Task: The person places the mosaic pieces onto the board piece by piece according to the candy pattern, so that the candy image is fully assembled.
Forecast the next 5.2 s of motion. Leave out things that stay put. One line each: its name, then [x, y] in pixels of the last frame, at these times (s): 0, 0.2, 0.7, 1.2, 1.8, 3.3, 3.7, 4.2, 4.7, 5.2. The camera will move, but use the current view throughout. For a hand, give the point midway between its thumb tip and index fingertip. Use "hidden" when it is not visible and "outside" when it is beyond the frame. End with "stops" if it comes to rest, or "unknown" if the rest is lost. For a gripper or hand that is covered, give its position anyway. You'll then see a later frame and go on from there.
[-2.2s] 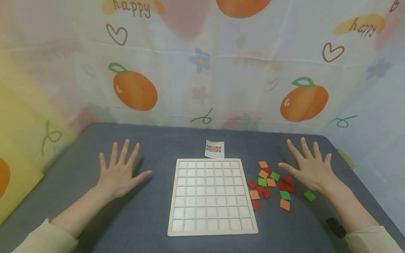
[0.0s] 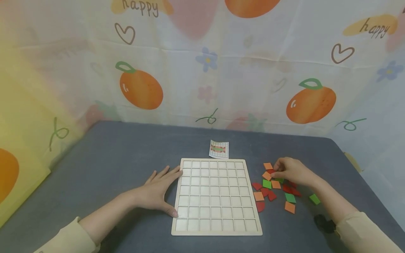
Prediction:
red quarter-circle mosaic piece: [271, 171] [271, 172] [270, 166] [258, 163] [237, 167] [234, 180] stops
right hand: [267, 174] [268, 174] [267, 166] [254, 161] [233, 164] [231, 176] [231, 177] [231, 178] [230, 178] [233, 168]

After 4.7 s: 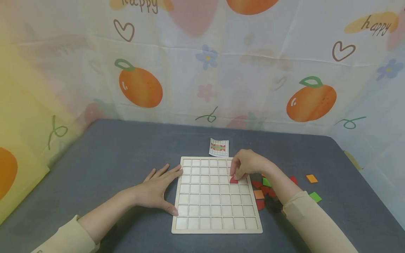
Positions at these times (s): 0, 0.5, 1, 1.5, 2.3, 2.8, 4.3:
red quarter-circle mosaic piece: [294, 180] [294, 180] [294, 180] [294, 180] [293, 180] [293, 179] [262, 172]
right hand: [231, 176] [233, 167] [254, 156] [266, 161] [288, 178] [288, 180] [257, 172]

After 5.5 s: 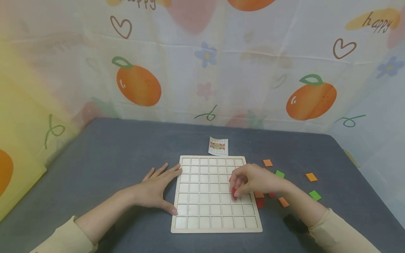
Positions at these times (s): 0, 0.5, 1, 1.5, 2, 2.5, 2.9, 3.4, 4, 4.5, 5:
orange square mosaic piece: [268, 163] [268, 163] [268, 163] [268, 163] [268, 163] [268, 163] [268, 163] [268, 163] [269, 163] [269, 162] [260, 161]
right hand: [229, 193] [230, 195] [230, 195] [231, 196] [232, 196] [240, 170] [257, 153] [262, 160] [264, 163] [264, 162] [253, 160]

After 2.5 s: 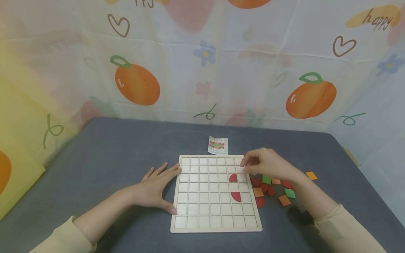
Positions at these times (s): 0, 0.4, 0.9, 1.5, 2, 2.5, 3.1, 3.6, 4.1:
orange square mosaic piece: [267, 162] [267, 162] [267, 162] [268, 162] [269, 161] [259, 160] [242, 171] [234, 178] [234, 185]
right hand: [239, 169] [256, 152] [262, 159] [263, 162] [264, 161] [253, 159] [236, 168] [228, 175] [228, 181]

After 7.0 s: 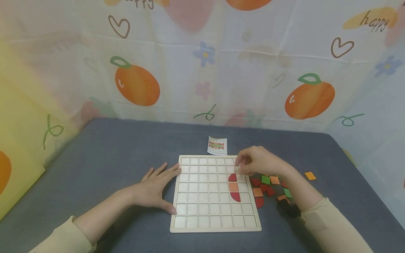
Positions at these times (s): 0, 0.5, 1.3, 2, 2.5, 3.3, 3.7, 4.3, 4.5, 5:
red quarter-circle mosaic piece: hidden [294, 188] [294, 188] [294, 187] [294, 187] [281, 170] [264, 165] [239, 160] [230, 159] [217, 166]
right hand: [234, 169] [247, 160] [282, 177] [287, 188] [288, 189] [274, 171] [258, 165] [232, 157] [225, 155] [213, 163]

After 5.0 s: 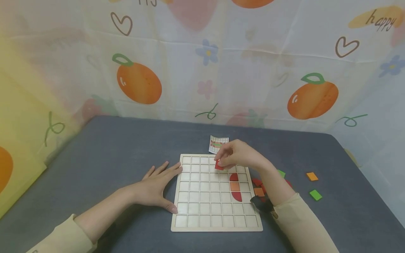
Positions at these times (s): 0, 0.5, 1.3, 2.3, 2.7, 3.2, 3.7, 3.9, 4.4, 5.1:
red quarter-circle mosaic piece: [219, 165] [224, 176] stops
right hand: [214, 162] [219, 172] [219, 174] [219, 170] [234, 158] [263, 160] [279, 177] [283, 183] [283, 186] [283, 182]

